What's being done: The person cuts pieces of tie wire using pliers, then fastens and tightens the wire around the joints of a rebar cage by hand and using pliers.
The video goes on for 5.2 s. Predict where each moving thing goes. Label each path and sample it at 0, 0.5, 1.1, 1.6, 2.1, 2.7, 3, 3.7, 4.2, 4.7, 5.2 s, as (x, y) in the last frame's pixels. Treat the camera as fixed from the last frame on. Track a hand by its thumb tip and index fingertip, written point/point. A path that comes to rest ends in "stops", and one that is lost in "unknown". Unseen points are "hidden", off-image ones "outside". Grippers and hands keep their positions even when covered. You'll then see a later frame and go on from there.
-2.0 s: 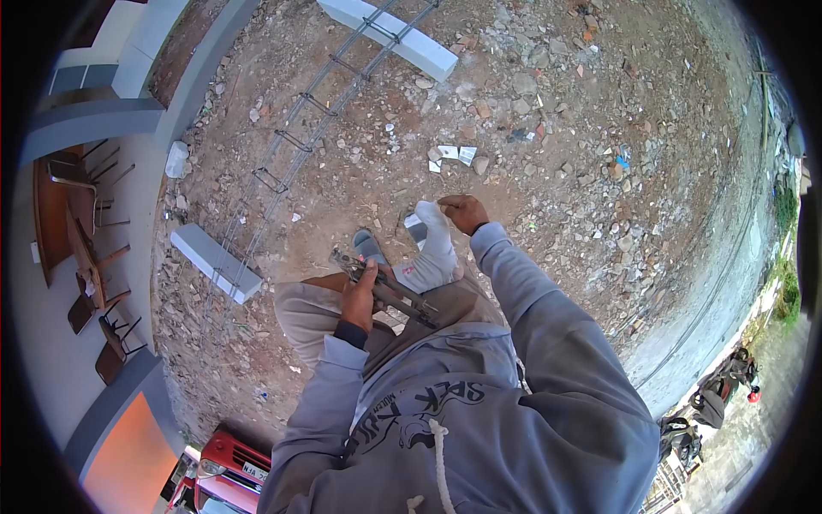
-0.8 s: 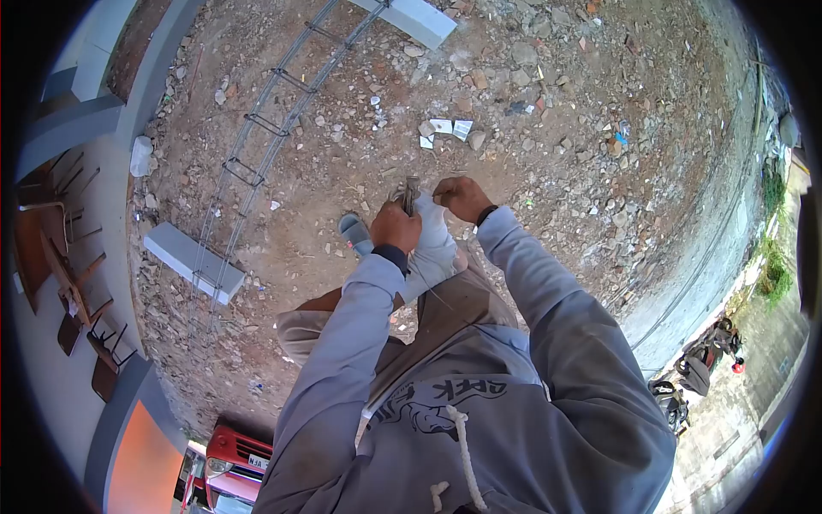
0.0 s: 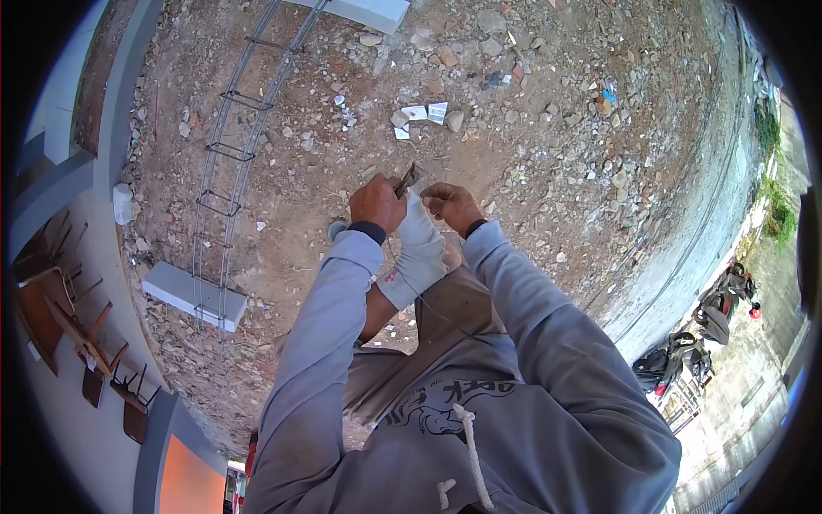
metal pliers: (399, 193) (387, 190) (375, 210) (378, 187) (384, 194) (345, 218) (298, 220) (275, 231) (271, 243) (269, 247) (290, 276)
thin tie wire: (406, 279) (405, 272) (397, 262) (391, 271) (389, 279) (378, 264) (353, 255) (325, 261) (321, 266) (327, 273) (348, 306)
left hand: (408, 197)/(396, 187) (399, 193)/(381, 194) (390, 195)/(373, 200) (390, 199)/(376, 193) (390, 207)/(373, 200) (351, 191)/(342, 202) (293, 187)/(287, 203) (275, 200)/(283, 194) (265, 211)/(272, 210) (262, 225)/(265, 225) (284, 269)/(291, 271)
right hand: (426, 201)/(425, 200) (409, 198)/(409, 197) (406, 197)/(411, 196) (413, 205)/(415, 205) (437, 237)/(446, 236) (414, 225)/(422, 220) (370, 197)/(370, 188) (310, 184)/(305, 185) (293, 189)/(288, 187) (289, 215)/(291, 211) (315, 252)/(309, 251)

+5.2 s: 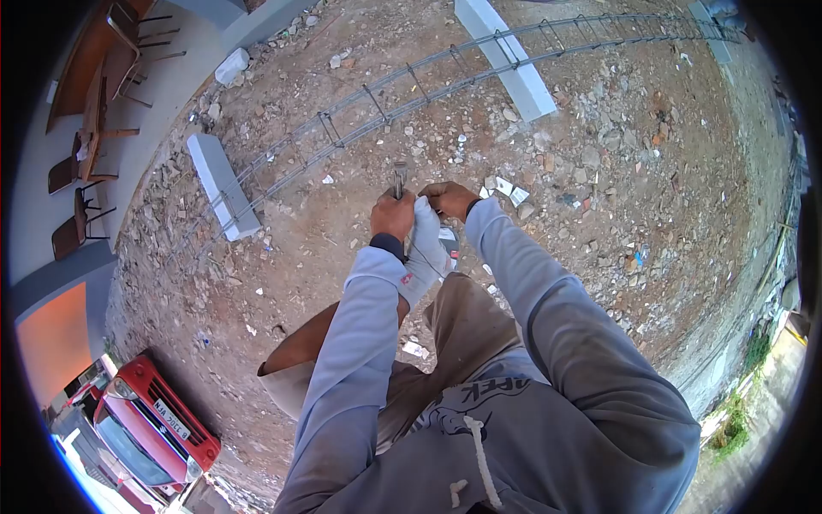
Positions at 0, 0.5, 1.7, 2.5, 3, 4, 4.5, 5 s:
metal pliers: (399, 203) (383, 209) (390, 171) (394, 178) (399, 180) (401, 184) (398, 180) (390, 173)
thin tie wire: (424, 257) (411, 258) (418, 225) (419, 225) (421, 230) (420, 236) (419, 229) (414, 222)
left hand: (407, 192)/(397, 202) (391, 196)/(383, 204) (402, 159)/(391, 165) (406, 164)/(396, 175) (410, 170)/(401, 180) (415, 173)/(404, 182) (414, 163)/(403, 174) (407, 156)/(397, 165)
right hand: (426, 204)/(418, 202) (417, 205)/(411, 200) (434, 159)/(432, 155) (428, 177)/(424, 173) (425, 192)/(420, 188) (430, 199)/(426, 195) (443, 185)/(440, 183) (436, 169)/(431, 166)

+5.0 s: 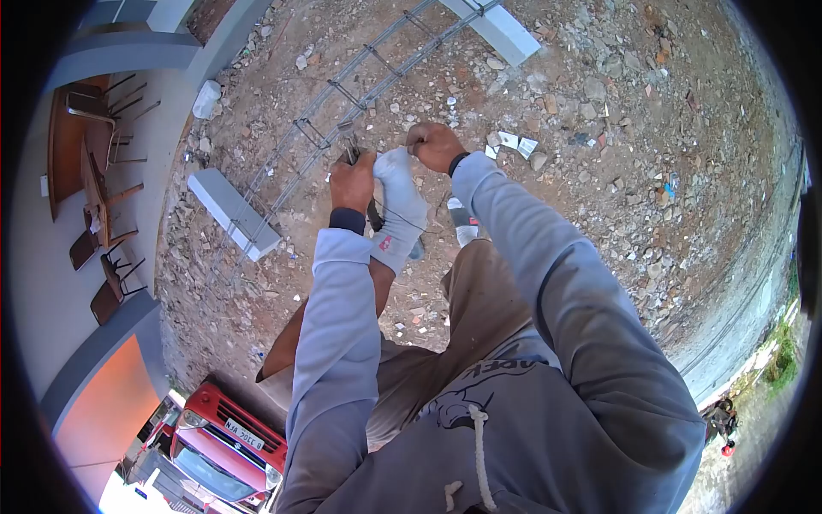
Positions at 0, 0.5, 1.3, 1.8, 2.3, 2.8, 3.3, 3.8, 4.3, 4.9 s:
metal pliers: (360, 175) (365, 175) (374, 175) (380, 175) (378, 175) (372, 180) (371, 183) (384, 186) (391, 183) (402, 182)
thin tie wire: (398, 217) (403, 219) (409, 220) (413, 220) (410, 221) (404, 223) (409, 228) (416, 234) (420, 229) (428, 234)
right hand: (410, 154)/(405, 152) (417, 188)/(412, 187) (426, 180)/(417, 184) (422, 187)/(416, 182) (427, 181)/(423, 179) (421, 178)/(416, 175) (412, 193)/(408, 192) (427, 200)/(422, 200) (427, 199)/(428, 203) (433, 205)/(438, 211)

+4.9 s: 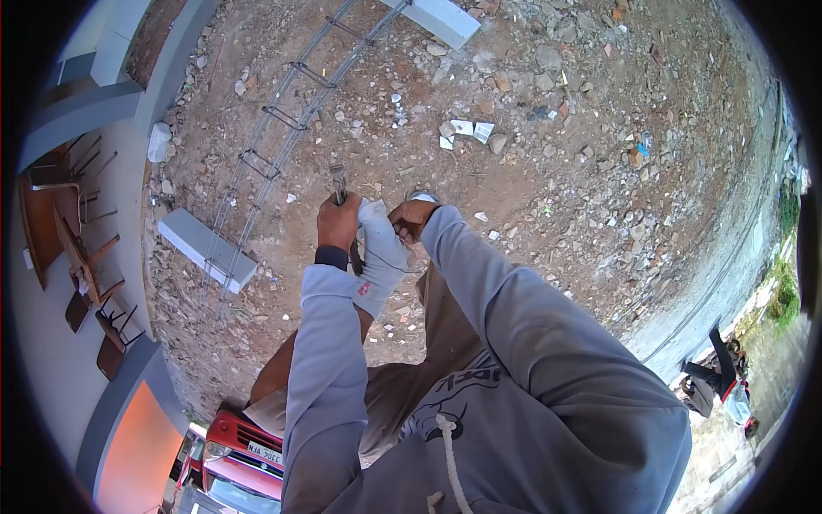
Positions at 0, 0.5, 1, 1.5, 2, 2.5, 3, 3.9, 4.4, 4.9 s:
metal pliers: (344, 212) (349, 222) (359, 230) (353, 235) (358, 228) (354, 217) (346, 221) (350, 229) (369, 233) (371, 246)
thin tie wire: (380, 260) (379, 276) (384, 282) (385, 284) (385, 278) (382, 268) (375, 270) (381, 281) (389, 293) (389, 307)
left hand: (354, 196)/(352, 205) (361, 212)/(353, 223) (370, 220)/(365, 229) (365, 224)/(360, 233) (366, 219)/(363, 227) (364, 208)/(360, 219) (354, 214)/(351, 225) (356, 224)/(353, 233) (377, 236)/(371, 240) (379, 247)/(370, 248)
right hand: (384, 224)/(389, 229) (389, 249)/(391, 249) (393, 257)/(402, 263) (395, 254)/(402, 256) (400, 257)/(405, 257) (401, 250)/(404, 255) (394, 245)/(397, 250) (401, 251)/(401, 258) (412, 261)/(415, 269) (415, 270)/(417, 276)

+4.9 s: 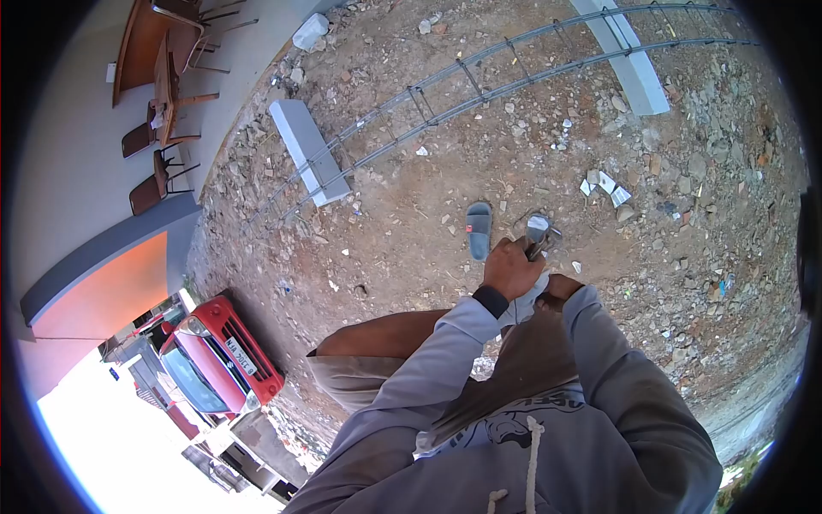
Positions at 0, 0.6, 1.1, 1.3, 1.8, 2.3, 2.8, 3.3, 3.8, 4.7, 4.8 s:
metal pliers: (532, 251) (513, 235) (497, 235) (498, 231) (467, 237) (454, 238) (487, 283) (443, 249) (430, 244) (514, 231) (518, 194)
thin tie wire: (516, 312) (504, 298) (500, 294) (500, 289) (487, 288) hidden hidden hidden hidden hidden hidden
left hand: (542, 257)/(527, 251) (519, 240)/(508, 241) (510, 232)/(497, 232) (513, 228)/(501, 229) (485, 214)/(483, 221) (428, 206)/(446, 216) (487, 241)/(493, 260) (420, 213)/(438, 226) (417, 251)/(418, 239) (531, 232)/(522, 240) (539, 175)/(534, 184)
right hand: (534, 288)/(532, 294) (520, 271)/(525, 274) (512, 249)/(512, 258) (519, 278)/(518, 273) (513, 260)/(514, 269) (490, 271)/(500, 271) (493, 289)/(495, 283) (435, 236)/(435, 232) (509, 263)/(510, 259) (619, 228)/(618, 225) (622, 165)/(619, 162)

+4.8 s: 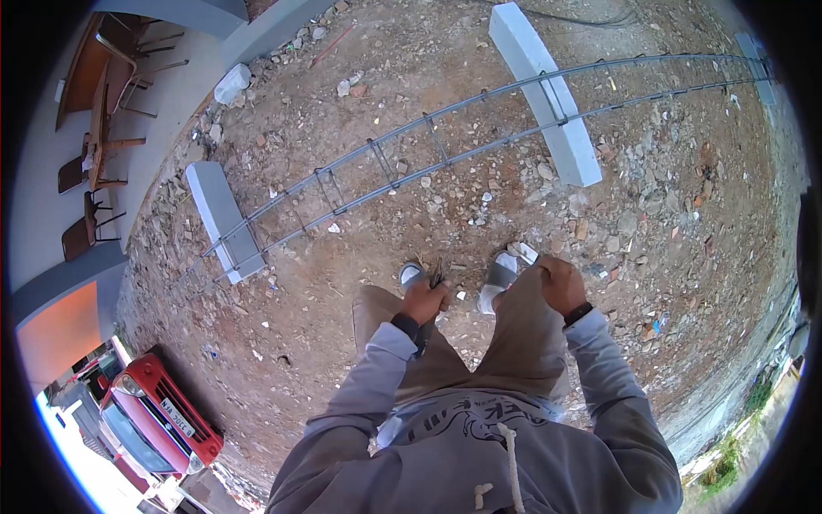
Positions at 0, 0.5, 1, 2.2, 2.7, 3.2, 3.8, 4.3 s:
metal pliers: (429, 296) (456, 216) (449, 201) (441, 207) stops
thin tie wire: hidden hidden (392, 210) (361, 249) (357, 329) (391, 186) (392, 184) (392, 191)
left hand: (449, 284)/(444, 292) (461, 200)/(457, 203) (399, 205)/(398, 198) (360, 245)/(360, 248) (339, 297)/(329, 289) (391, 176)/(386, 169) (385, 173)/(383, 174) (386, 197)/(389, 194)
right hand: (542, 271)/(539, 267) (455, 196)/(452, 192) (440, 208)/(438, 208) (471, 205)/(469, 201) (428, 200)/(426, 199) (406, 198)/(403, 195) (398, 191)/(401, 188) (395, 193)/(399, 190)

